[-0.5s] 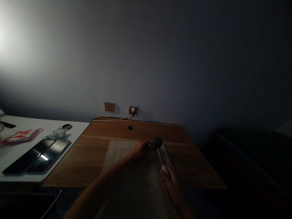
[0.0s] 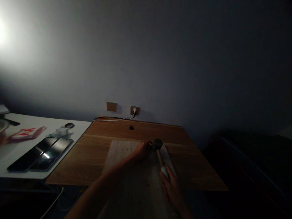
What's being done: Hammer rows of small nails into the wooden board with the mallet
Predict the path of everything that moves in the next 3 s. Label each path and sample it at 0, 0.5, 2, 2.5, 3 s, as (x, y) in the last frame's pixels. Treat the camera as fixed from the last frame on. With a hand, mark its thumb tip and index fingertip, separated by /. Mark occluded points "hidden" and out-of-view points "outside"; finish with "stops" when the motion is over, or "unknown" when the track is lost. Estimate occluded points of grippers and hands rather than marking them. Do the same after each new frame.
left hand: (149, 150)/(153, 146) (149, 150)/(153, 146) (141, 151)/(145, 151) (143, 150)/(146, 149) (144, 151)/(147, 146)

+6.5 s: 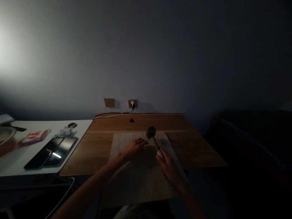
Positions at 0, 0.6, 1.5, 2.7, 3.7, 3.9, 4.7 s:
rubber mallet with wooden handle: (158, 149) (157, 150) (147, 149) (160, 148) (147, 150) (145, 149) hidden
left hand: (143, 147)/(148, 145) (133, 138)/(137, 137) (135, 140)/(138, 133) (134, 143)/(138, 144) (131, 140)/(135, 139) (131, 140)/(134, 136) (134, 144)/(138, 139)
right hand: (156, 154)/(157, 148) (157, 156)/(157, 149) (146, 155)/(146, 148) (159, 154)/(159, 148) (146, 156)/(146, 149) (144, 155)/(144, 147) unknown

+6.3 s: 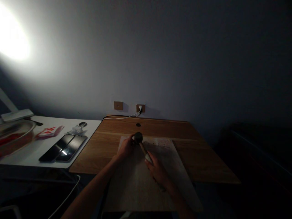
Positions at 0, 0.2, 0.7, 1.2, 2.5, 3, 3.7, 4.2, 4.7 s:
rubber mallet with wooden handle: (146, 153) (145, 153) (156, 151) (163, 152) (141, 154) (156, 162) (147, 171) stops
pale wooden board: (149, 169) (149, 169) (149, 169) (149, 169) (149, 169) (149, 169) (149, 169) (159, 168) (194, 163)
left hand: (133, 145)/(136, 136) (133, 145)/(136, 136) (140, 150)/(144, 145) (146, 162)/(149, 163) (128, 145)/(131, 137) (130, 145)/(132, 138) (118, 156)/(120, 151) (134, 169)/(138, 164) (170, 171)/(170, 170)
right hand: (145, 159)/(145, 151) (145, 159)/(145, 150) (155, 157)/(155, 149) (162, 158)/(162, 152) (140, 159)/(140, 151) (154, 165)/(152, 169) (163, 185)/(160, 180) (194, 182)/(190, 175) (233, 177)/(234, 174)

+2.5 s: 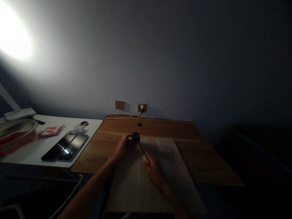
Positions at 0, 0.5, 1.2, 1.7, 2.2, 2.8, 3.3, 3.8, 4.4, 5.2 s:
rubber mallet with wooden handle: (143, 154) (158, 163) (148, 172) stops
pale wooden board: (151, 170) (151, 170) (151, 170) (162, 168) (196, 165) (187, 164) (146, 171) stops
small metal nail: (138, 144) (138, 144) (138, 144) (138, 144) (138, 144) (138, 144) (138, 144) (138, 144) (131, 143) hidden
left hand: (130, 145)/(132, 137) (131, 145)/(133, 138) (120, 156)/(122, 151) (135, 170)/(139, 164) (172, 172)/(172, 171) (169, 173)/(170, 167) (114, 175)/(119, 172) (126, 147)/(129, 143) (129, 143)/(131, 142) (131, 144)/(130, 146)
right hand: (142, 160)/(142, 151) (156, 166)/(153, 170) (165, 186)/(162, 181) (196, 184)/(193, 177) (237, 180)/(237, 176) (232, 182)/(233, 179) (192, 184)/(189, 177) (163, 146)/(161, 145) (156, 143)/(153, 144) (154, 135)/(154, 136)

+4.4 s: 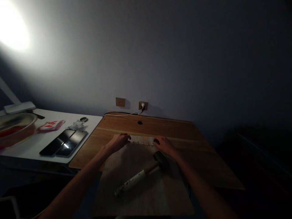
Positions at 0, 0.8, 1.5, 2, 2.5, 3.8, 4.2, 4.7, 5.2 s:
left hand: (128, 142)/(130, 141) (130, 142)/(129, 144) (133, 141)/(131, 142) (131, 133)/(128, 138) (131, 144)/(133, 143) (134, 138)/(135, 138) (133, 137)/(133, 142) (136, 149)/(137, 148) (103, 169)/(106, 165)
right hand: (155, 143)/(153, 143) (154, 135)/(154, 136) (146, 139)/(147, 138) (148, 133)/(148, 134) (140, 143)/(141, 142) (130, 137)/(130, 139) (127, 137)/(125, 140) (152, 147)/(150, 146) (176, 172)/(173, 166)

